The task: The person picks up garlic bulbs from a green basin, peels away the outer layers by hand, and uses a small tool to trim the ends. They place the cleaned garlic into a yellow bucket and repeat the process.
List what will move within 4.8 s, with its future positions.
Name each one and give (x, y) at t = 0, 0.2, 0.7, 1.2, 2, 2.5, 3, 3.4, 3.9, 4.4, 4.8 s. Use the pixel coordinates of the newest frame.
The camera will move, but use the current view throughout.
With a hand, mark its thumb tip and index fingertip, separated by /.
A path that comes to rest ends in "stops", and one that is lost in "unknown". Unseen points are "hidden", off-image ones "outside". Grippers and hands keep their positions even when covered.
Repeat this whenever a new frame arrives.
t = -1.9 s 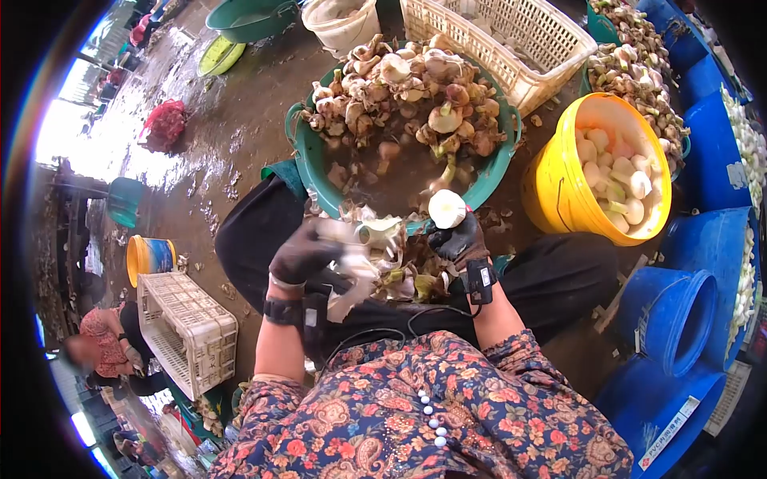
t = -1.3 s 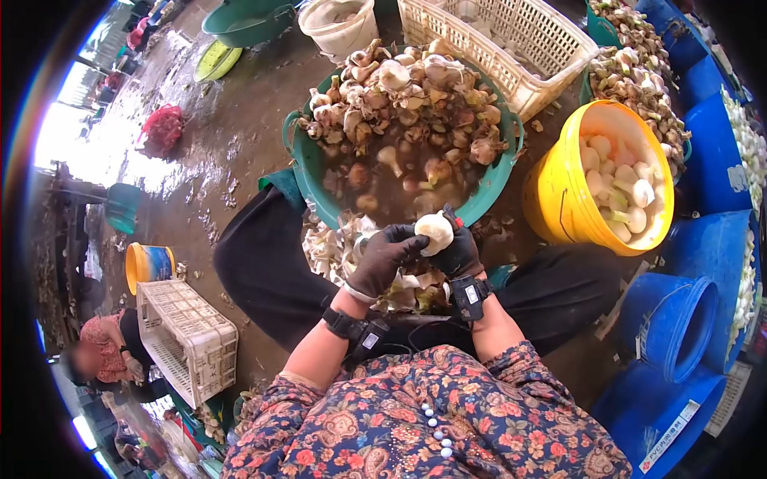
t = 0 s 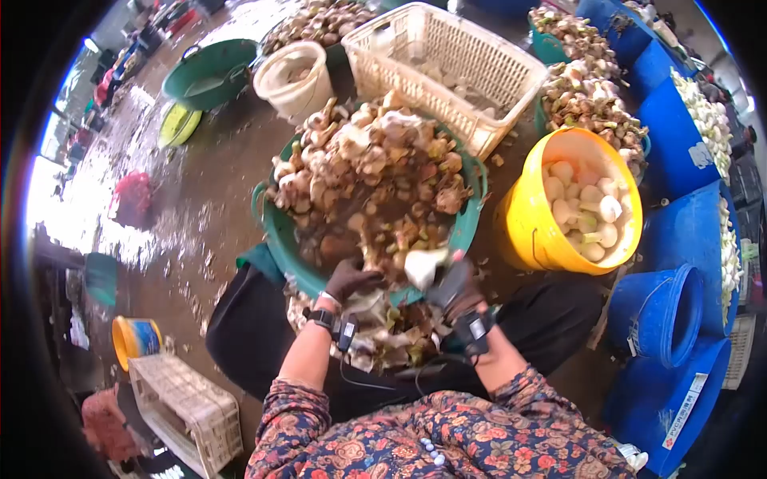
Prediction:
small knife with red band: (457, 256) (465, 233) (430, 297) (417, 299) (421, 306) (441, 279) (484, 245) (412, 281) (426, 285) (411, 318) (400, 315)
garlic bulb: (423, 266) (461, 86) hidden hidden hidden hidden hidden hidden hidden hidden hidden
garlic bulb: (372, 262) (382, 273) (396, 302) (391, 306) (375, 298) (411, 285) (479, 47) hidden hidden hidden hidden
garlic bulb: hidden hidden hidden hidden hidden hidden hidden (400, 286) (401, 286) (390, 305) (380, 295)
left hand: (380, 273)/(371, 267) (395, 288)/(384, 271) (407, 325)/(399, 296) (397, 310)/(391, 296) (354, 294)/(362, 282) (336, 330)/(335, 325) (387, 266)/(380, 249) (412, 302)/(406, 280) (407, 308)/(401, 283) (374, 294)/(378, 298) (364, 286)/(374, 281)
right hand: (455, 244)/(426, 247) (450, 233)/(436, 234) (413, 290)/(411, 303) (406, 292)/(399, 298) (404, 291)/(395, 285) (433, 267)/(423, 283) (484, 229)/(451, 237) (411, 278)/(413, 286) (417, 270)/(400, 288) (393, 317)/(387, 295) (395, 305)/(392, 292)

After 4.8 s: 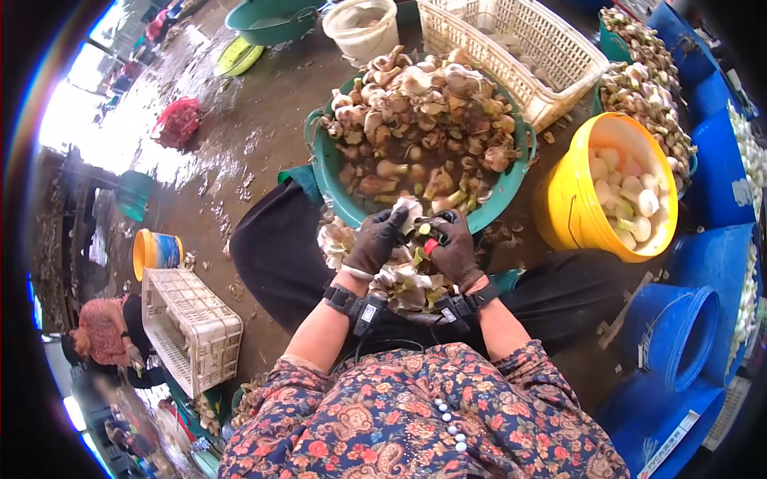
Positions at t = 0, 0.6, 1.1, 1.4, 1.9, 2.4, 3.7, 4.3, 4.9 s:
small knife with red band: (430, 245) (478, 224) (465, 221) (461, 222) (474, 215) (478, 211) (462, 220) (430, 251) (478, 214)
garlic bulb: (415, 223) (456, 219) (437, 223) (433, 224) (447, 214) (455, 210) hidden hidden hidden
garlic bulb: hidden hidden hidden hidden hidden hidden (434, 215) (411, 222) (447, 213)
left hand: (401, 209)/(411, 210) (371, 253)/(382, 254) (421, 220)/(421, 228) (418, 211)/(420, 219) (415, 212)/(405, 204) (448, 258)/(450, 249) (435, 237)/(431, 206) (401, 211)/(409, 211) (411, 274)/(405, 260)
right hand: (428, 235)/(427, 222) (468, 214)/(453, 209) (457, 211)/(439, 211) (452, 212)/(434, 212) (469, 204)/(453, 205) (473, 202)/(461, 205) (455, 204)/(431, 220) (424, 239)/(424, 206) (469, 207)/(457, 201)

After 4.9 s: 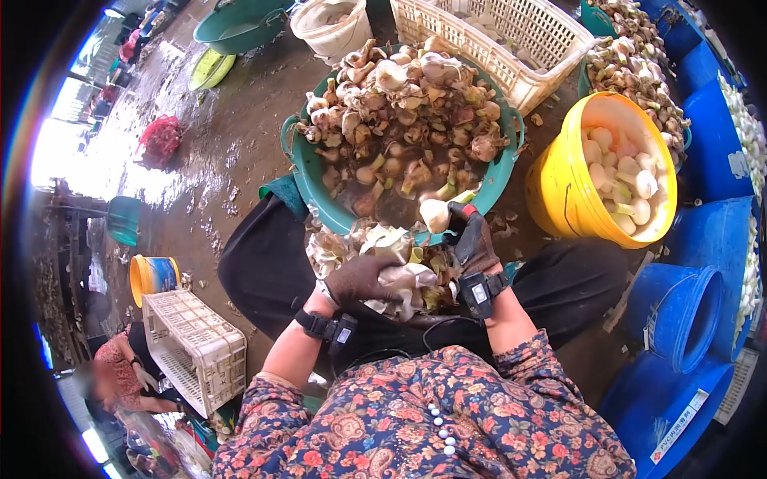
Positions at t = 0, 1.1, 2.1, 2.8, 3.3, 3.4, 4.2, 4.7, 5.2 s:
small knife with red band: (467, 212) hidden (448, 227) (441, 234) (436, 256) (439, 255) (448, 223) (445, 232) (442, 231)
garlic bulb: (435, 214) (494, 104) hidden hidden hidden hidden hidden hidden hidden
left hand: (403, 282)/(396, 267) (378, 210)/(370, 205) (415, 243)/(418, 217) (416, 230)/(418, 222) (407, 234)/(406, 240) (406, 235)/(408, 241) (420, 233)/(411, 223) (410, 231)/(409, 227) (400, 221)/(404, 219)
right hand: (458, 206)/(444, 200) (521, 152)/(494, 145) (436, 217)/(427, 227) (425, 231)/(417, 231) (420, 259)/(413, 214) (420, 256)/(414, 210) (435, 213)/(426, 210) (431, 223)/(428, 215) (423, 228)/(414, 223)

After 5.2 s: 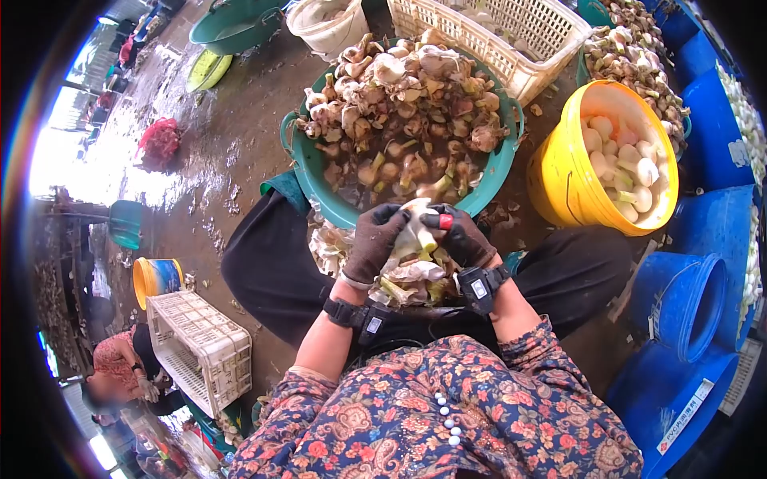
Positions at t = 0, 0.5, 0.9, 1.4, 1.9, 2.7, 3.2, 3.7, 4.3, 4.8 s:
small knife with red band: (445, 222) (458, 212) (440, 218) (462, 204) (468, 204) (443, 220) (471, 215) (465, 249) (472, 219) (465, 216)
purple-streaked garlic bulb: (421, 222) (425, 213) (418, 225) (437, 212) (446, 208) (420, 223) (438, 220) (430, 231) (442, 227) (445, 235)
left hand: (402, 212)/(406, 210) (426, 230)/(407, 191) (429, 244)/(425, 215) (431, 249)/(422, 228) (407, 274)/(393, 267) (433, 236)/(420, 205) (435, 239)/(428, 205) (411, 226)/(414, 208) (412, 281)/(410, 269) (437, 236)/(437, 220)
right hand: (426, 219)/(416, 214) (445, 209)/(424, 206) (429, 209)/(425, 206) (455, 189)/(451, 196) (461, 190)/(457, 191) (435, 211)/(435, 212) (466, 198)/(436, 213) (442, 245)/(430, 210) (463, 209)/(447, 206) (456, 208)/(445, 212)

